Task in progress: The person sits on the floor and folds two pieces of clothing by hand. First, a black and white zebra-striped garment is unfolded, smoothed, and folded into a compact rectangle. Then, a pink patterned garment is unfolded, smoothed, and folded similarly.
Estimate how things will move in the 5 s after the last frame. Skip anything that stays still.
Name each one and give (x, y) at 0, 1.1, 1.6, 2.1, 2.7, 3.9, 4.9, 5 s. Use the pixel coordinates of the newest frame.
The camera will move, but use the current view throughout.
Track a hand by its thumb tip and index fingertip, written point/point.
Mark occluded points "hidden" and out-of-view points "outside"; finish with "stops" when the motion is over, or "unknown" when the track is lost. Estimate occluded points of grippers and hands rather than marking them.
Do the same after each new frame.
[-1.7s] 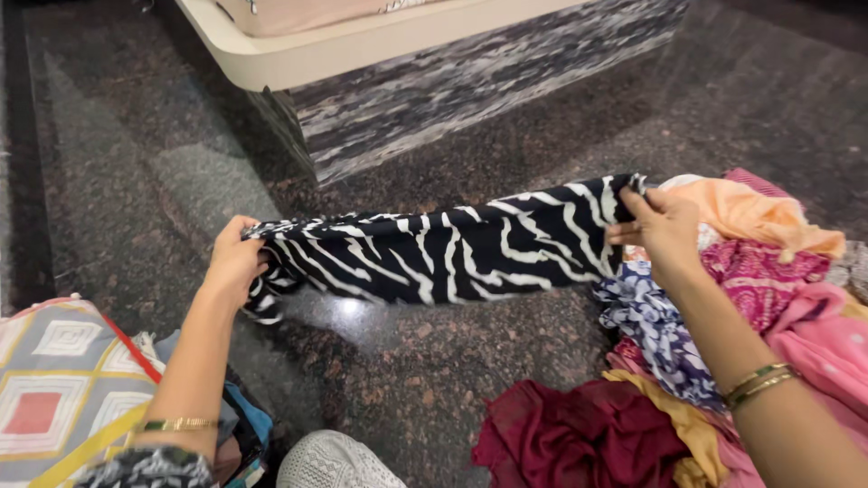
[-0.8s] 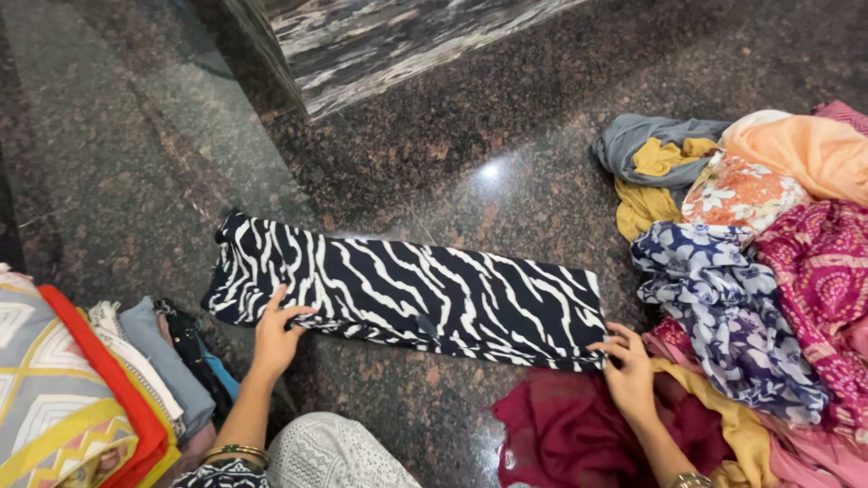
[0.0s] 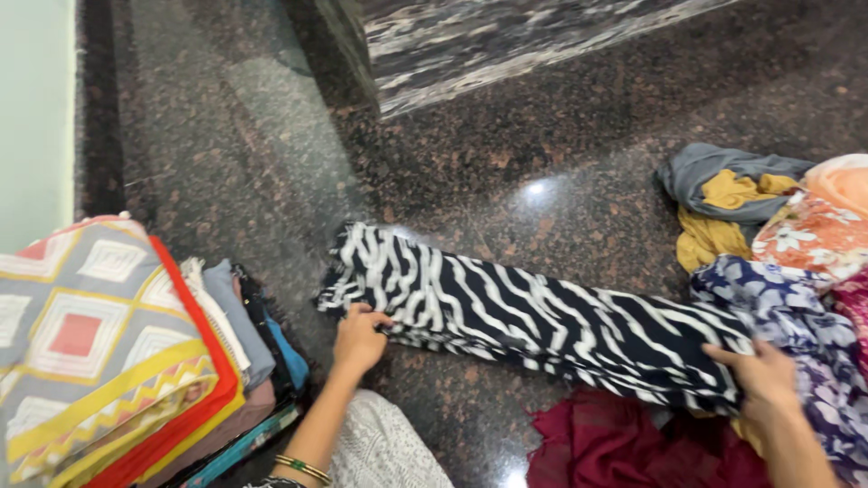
black and white zebra-striped garment: (532, 319) (531, 325) (483, 314) (511, 320) (552, 329) outside (48, 324) (42, 324)
left hand: (378, 335)/(388, 325) (365, 313)/(345, 289) (375, 308)/(335, 306) (447, 299)/(440, 269) (547, 357)/(542, 326) (355, 353)/(423, 345) (75, 349)/(46, 334) (82, 352)/(4, 349)
right hand: (710, 351)/(723, 337) (719, 364)/(729, 358) (603, 314)/(621, 290) (574, 337)/(577, 322) (593, 341)/(612, 315) (560, 391)/(507, 368) (228, 306)/(242, 270) (231, 313)/(255, 276)

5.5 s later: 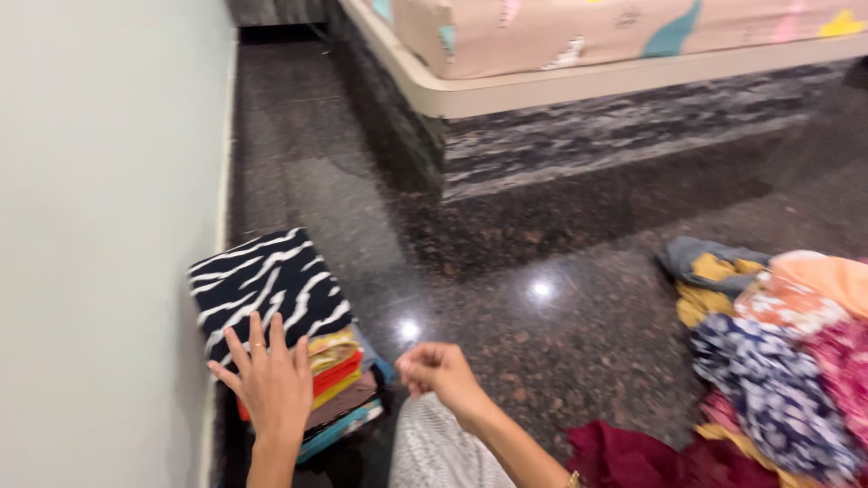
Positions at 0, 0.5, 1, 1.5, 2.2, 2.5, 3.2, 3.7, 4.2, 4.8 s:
magenta patterned garment: (844, 359) (844, 359) (844, 359) (859, 389) (660, 347) (550, 328) (563, 354) (534, 330) (602, 301) (618, 277)
peach and white scarf: (825, 275) (825, 275) (825, 275) (825, 275) (825, 275) (824, 365) (761, 393) (610, 397) (756, 366) (654, 402)
pink garment with white dots and purple stripe: outside outside outside outside outside outside outside outside (781, 482) (724, 367)
left hand: (303, 341)/(278, 317) (608, 427)/(608, 399) (702, 454)/(718, 416) (695, 433)/(701, 414) (659, 362)/(659, 355) (616, 350)/(618, 356) (572, 365)/(537, 327) (637, 387)/(612, 368) (674, 272)/(684, 269) (641, 370)/(671, 395)
right hand: (403, 366)/(400, 366) (567, 464)/(565, 434) outside/(785, 477) (859, 382)/outside (771, 407)/(791, 365) (761, 409)/(762, 388) (754, 366)/(794, 339) (616, 446)/(604, 408) outside (659, 483)/(649, 455)

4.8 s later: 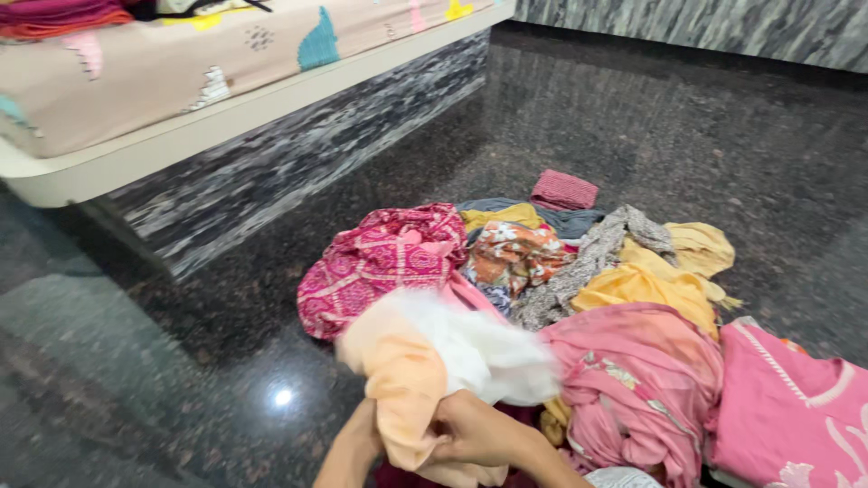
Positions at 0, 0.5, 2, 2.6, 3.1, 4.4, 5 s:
magenta patterned garment: (380, 264) (380, 264) (380, 264) (367, 272) (297, 380) (404, 436) (408, 432)
peach and white scarf: (434, 366) (274, 443) (565, 271) (537, 316) stops
pink garment with white dots and purple stripe: (468, 296) (468, 296) (468, 296) (429, 268) (373, 418) hidden hidden
left hand: (392, 356)/(430, 359) (235, 438)/(279, 417) (487, 369)/(493, 340) (328, 385)/(335, 372) (312, 379)/(329, 374) outside/(335, 475) outside/(384, 438)
right hand: (429, 455)/(418, 433) outside/(426, 466) (558, 273)/(574, 268) (398, 294)/(402, 287) (347, 376)/(347, 371) (478, 421)/(497, 420) outside

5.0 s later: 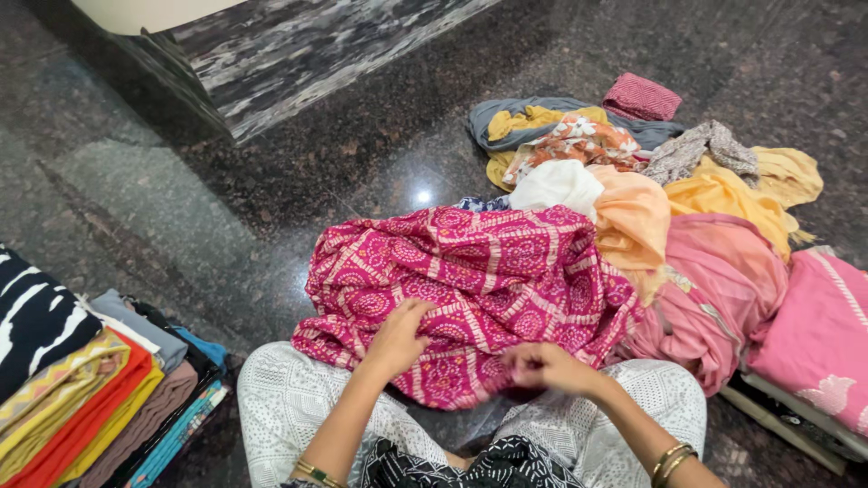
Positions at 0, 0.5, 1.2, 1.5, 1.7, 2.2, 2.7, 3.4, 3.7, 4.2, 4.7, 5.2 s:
magenta patterned garment: (461, 298) (459, 306) (423, 267) (558, 166) (560, 169) (475, 106) (524, 140) (460, 116) (408, 165) (417, 160) (398, 147) (405, 128)
left hand: (430, 344)/(435, 304) (506, 320)/(509, 319) (307, 230)/(306, 203) (325, 203)/(336, 225) (300, 101)/(340, 119) (320, 185)/(312, 170) (475, 70)/(481, 55) outside/(420, 2) (330, 125)/(335, 91) (467, 127)/(472, 78) outside (211, 51)/(238, 47)
right hand: (522, 382)/(511, 374) (553, 206)/(550, 225) (638, 124)/(623, 127) (786, 30)/(766, 31) (772, 37)/(760, 34) (634, 47)/(637, 18) (509, 60)/(500, 68) (592, 17)/outside (683, 6)/(656, 2) (509, 50)/(500, 70) (514, 161)/(513, 153) outside

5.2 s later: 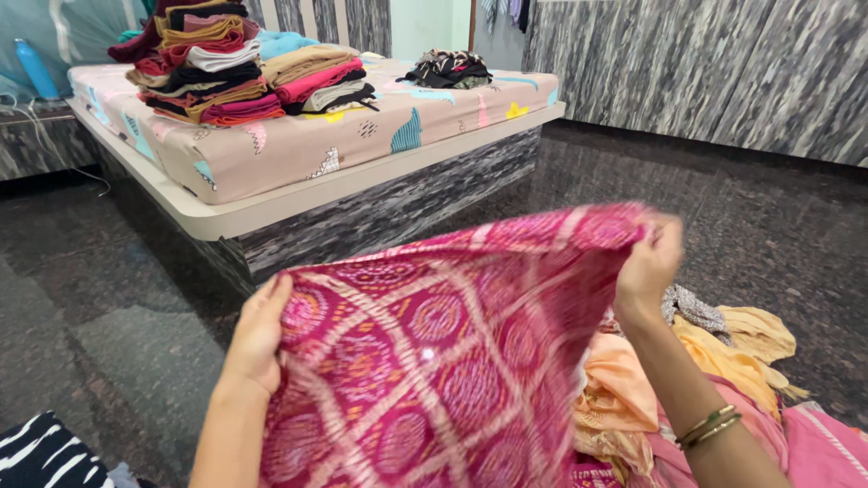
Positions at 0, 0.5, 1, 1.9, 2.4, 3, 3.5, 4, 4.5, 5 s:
magenta patterned garment: (434, 359) (465, 404) (468, 394) (462, 315) (529, 277) (535, 388) (540, 465) outside outside outside
left hand: (288, 279)/(307, 273) (314, 297)/(310, 284) (389, 270)/(402, 263) (342, 285)/(355, 279) (304, 188)/(302, 192) (524, 341)/(514, 294) (549, 372)/(548, 378) (539, 457)/(547, 448) (464, 417)/(469, 424) (555, 441)/(553, 449)
right hand: (644, 226)/(636, 222) (577, 273)/(572, 277) (554, 389)/(550, 370) (738, 118)/(731, 122) (707, 119)/(694, 128) (549, 289)/(533, 300) (567, 400)/(578, 360) (648, 375)/(634, 371) (678, 387)/(674, 390) (557, 462)/(546, 424)

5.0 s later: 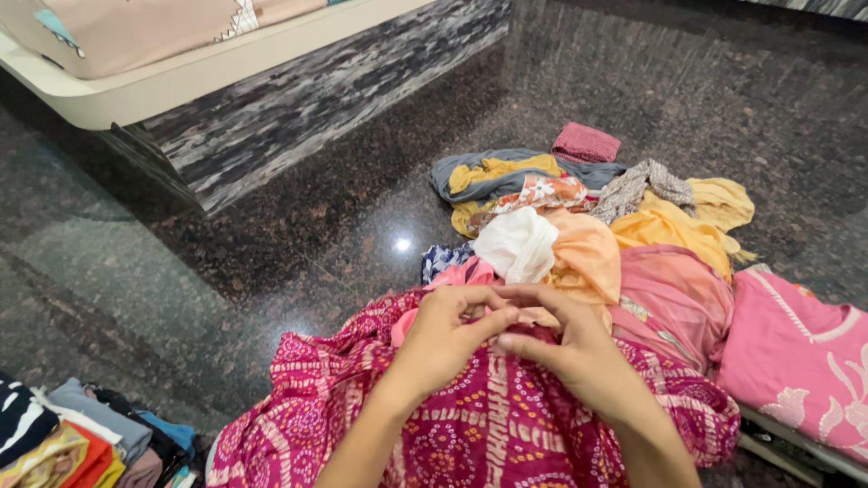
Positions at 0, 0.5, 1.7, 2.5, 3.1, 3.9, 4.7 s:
magenta patterned garment: (488, 413) (492, 417) (480, 412) (454, 383) (463, 399) (451, 376) (470, 373)
left hand: (510, 316)/(509, 323) (409, 347)/(402, 341) (393, 243)/(400, 245) (343, 315)/(342, 326) (432, 289)/(430, 290) (331, 297)/(342, 305) (338, 286)/(345, 292)
right hand: (512, 335)/(503, 299) (608, 305)/(599, 300) (525, 260)/(526, 249) (582, 210)/(587, 219) (488, 287)/(486, 264) (562, 255)/(565, 267) (576, 264)/(600, 269)

